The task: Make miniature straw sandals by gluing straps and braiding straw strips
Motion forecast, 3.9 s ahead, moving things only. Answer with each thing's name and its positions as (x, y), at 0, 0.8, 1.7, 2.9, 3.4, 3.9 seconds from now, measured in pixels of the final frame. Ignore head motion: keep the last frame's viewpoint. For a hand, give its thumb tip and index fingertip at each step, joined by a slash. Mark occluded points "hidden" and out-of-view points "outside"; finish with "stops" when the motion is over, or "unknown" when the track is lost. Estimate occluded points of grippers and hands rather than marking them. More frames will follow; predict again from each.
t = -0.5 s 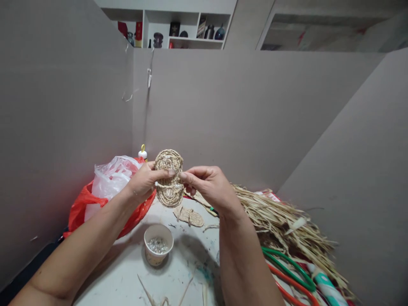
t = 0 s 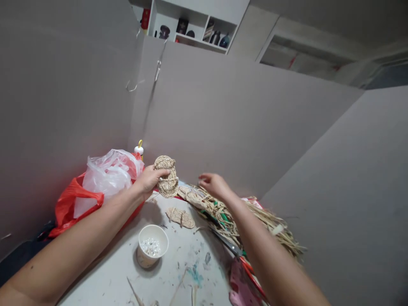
straw sandal with two beaded straps: (166, 176) (166, 184) (186, 190) (193, 195) stops
larger straw thong sandal: (193, 196) (193, 191) (228, 224) (226, 238) (224, 241) (223, 243)
left hand: (173, 172)/(172, 171) (172, 181)/(171, 179) (193, 189)/(196, 185) (202, 197)/(202, 192) stops
right hand: (199, 182)/(197, 179) (196, 195)/(200, 192) (230, 227)/(233, 237) (229, 249)/(229, 251) (229, 251)/(222, 251) (227, 253)/(224, 253)

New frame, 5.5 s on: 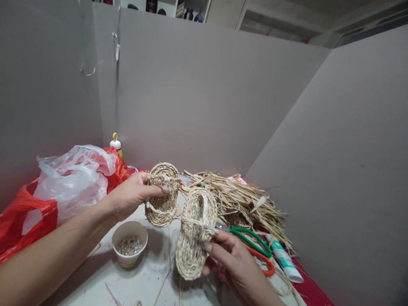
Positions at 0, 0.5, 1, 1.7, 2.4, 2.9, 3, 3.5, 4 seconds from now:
straw sandal with two beaded straps: (162, 195) (162, 195) (162, 196) (163, 200) (163, 197) (157, 187) (156, 186) (149, 185) (142, 166)
larger straw thong sandal: (196, 234) (197, 232) (196, 231) (196, 237) (199, 228) (200, 217) (197, 209) (186, 189) (185, 193)
left hand: (170, 196)/(171, 193) (171, 193)/(172, 192) (170, 192)/(172, 192) (169, 198)/(171, 196) (170, 195)/(174, 193) (164, 184)/(164, 182) (162, 182)/(164, 181) (157, 179)/(158, 176) (151, 157)/(155, 158)
right hand: (200, 245)/(194, 242) (200, 244)/(196, 241) (199, 238)/(194, 239) (201, 248)/(193, 241) (203, 240)/(199, 239) (203, 220)/(206, 218) (200, 213)/(205, 213) (191, 179)/(194, 182) (149, 163)/(156, 174)

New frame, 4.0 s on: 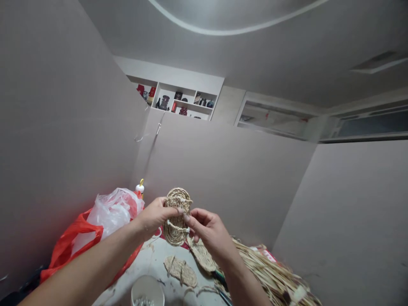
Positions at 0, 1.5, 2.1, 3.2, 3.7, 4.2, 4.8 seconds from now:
straw sandal with two beaded straps: (177, 216) (212, 212) (209, 211) (206, 220) (200, 219) (196, 219) (194, 220)
left hand: (186, 211)/(187, 211) (191, 212)/(195, 209) (199, 217)/(200, 215) (190, 216)/(187, 216) (187, 213)/(184, 213) (187, 215)/(185, 218) (190, 216)/(184, 224)
right hand: (184, 215)/(186, 225) (213, 200)/(202, 186) (212, 201)/(200, 185) (205, 214)/(195, 213) (213, 219)/(212, 230) (208, 219)/(207, 233) (202, 225)/(196, 229)

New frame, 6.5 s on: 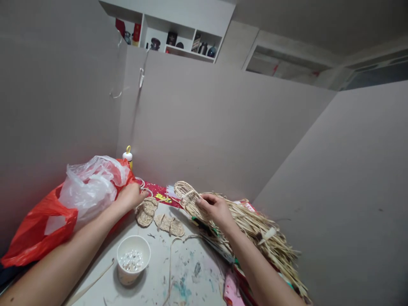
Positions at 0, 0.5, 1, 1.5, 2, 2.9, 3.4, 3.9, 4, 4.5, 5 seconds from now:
straw sandal with two beaded straps: (147, 212) (147, 212) (147, 212) (147, 212) (147, 212) (147, 212) (147, 212) (147, 212) (147, 212) (149, 215) (152, 198)
larger straw thong sandal: (191, 200) (202, 210) (201, 215) (202, 217) (205, 210) (182, 197) (175, 199) (172, 196) (172, 196) (176, 212) (176, 212)
small straw sandal with loose strap ends: (170, 224) (170, 224) (170, 224) (170, 224) (170, 224) (170, 224) (170, 224) (170, 224) (170, 224) (169, 230) (172, 191)
left hand: (150, 195)/(144, 196) (193, 215)/(198, 213) (192, 226)/(199, 230) (195, 224)/(195, 233) (187, 206)/(190, 214) (146, 170)/(142, 178) (145, 196)/(139, 199) (142, 209)/(143, 203) (142, 210)/(144, 204) (146, 208)/(146, 203) (148, 195)/(149, 188)
right hand: (196, 200)/(198, 202) (213, 220)/(211, 220) (213, 225)/(209, 222) (215, 229)/(212, 221) (209, 226)/(209, 208) (187, 199)/(185, 200) (187, 201)/(185, 198) (184, 204)/(184, 198) (184, 203)/(184, 197) (178, 230)/(171, 220) (177, 194)/(180, 194)

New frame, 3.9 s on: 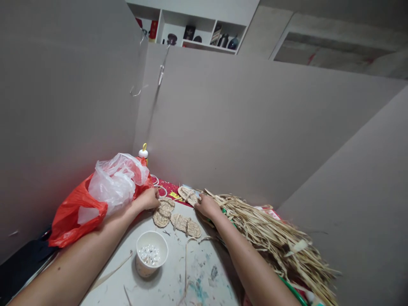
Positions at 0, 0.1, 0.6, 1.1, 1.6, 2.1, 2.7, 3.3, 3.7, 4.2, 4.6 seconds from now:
straw sandal with two beaded straps: (164, 212) (164, 212) (165, 212) (167, 196) (162, 196) (168, 199) (161, 189) (162, 207) (161, 208) (159, 213) (163, 210)
larger straw thong sandal: (190, 196) (190, 195) (201, 213) stops
small straw sandal with loose strap ends: (186, 225) (186, 225) (186, 229) (192, 189) (170, 190) (172, 192) (165, 184) (167, 197) (169, 202) (173, 205) (187, 199)
left hand: (157, 206)/(158, 200) (157, 207)/(159, 201) (162, 205)/(162, 200) (164, 192)/(165, 186) (165, 191)/(165, 184) (169, 189)/(168, 182) (163, 182)/(164, 175) (167, 193)/(169, 185) (169, 201)/(171, 188) (171, 198)/(172, 193) (169, 200)/(169, 194)
right hand: (199, 204)/(199, 198) (199, 202)/(199, 197) (194, 230)/(186, 219) (194, 194)/(197, 193) (171, 191)/(172, 190) (172, 196)/(174, 192) (175, 204)/(175, 205) (212, 213)/(214, 213) (182, 190)/(181, 186) (180, 192)/(183, 194) (197, 188)/(198, 189)

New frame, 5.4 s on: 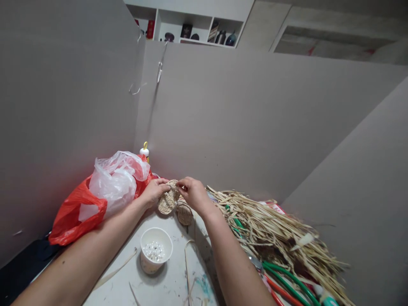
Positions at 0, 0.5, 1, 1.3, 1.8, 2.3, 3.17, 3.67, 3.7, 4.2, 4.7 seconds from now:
straw sandal with two beaded straps: (168, 199) (170, 204) (165, 191) (164, 190) (169, 195) (167, 192) (167, 175) (161, 177) (162, 177) stops
small straw sandal with loose strap ends: (184, 212) (184, 212) (184, 212) (185, 215) (171, 187) (169, 186) (167, 171) (162, 174) stops
left hand: (173, 189)/(173, 185) (177, 192)/(178, 187) (164, 180)/(161, 182) (162, 179)/(158, 181) (165, 176)/(164, 184) (167, 177)/(163, 178) unknown
right hand: (179, 188)/(174, 187) (181, 190)/(176, 190) (189, 203)/(186, 197) (190, 211)/(185, 205) (175, 182)/(171, 180) (171, 190)/(174, 176) (171, 172)/(173, 170) (170, 173)/(172, 168) (174, 173)/(175, 168) (287, 266)/(277, 253) outside

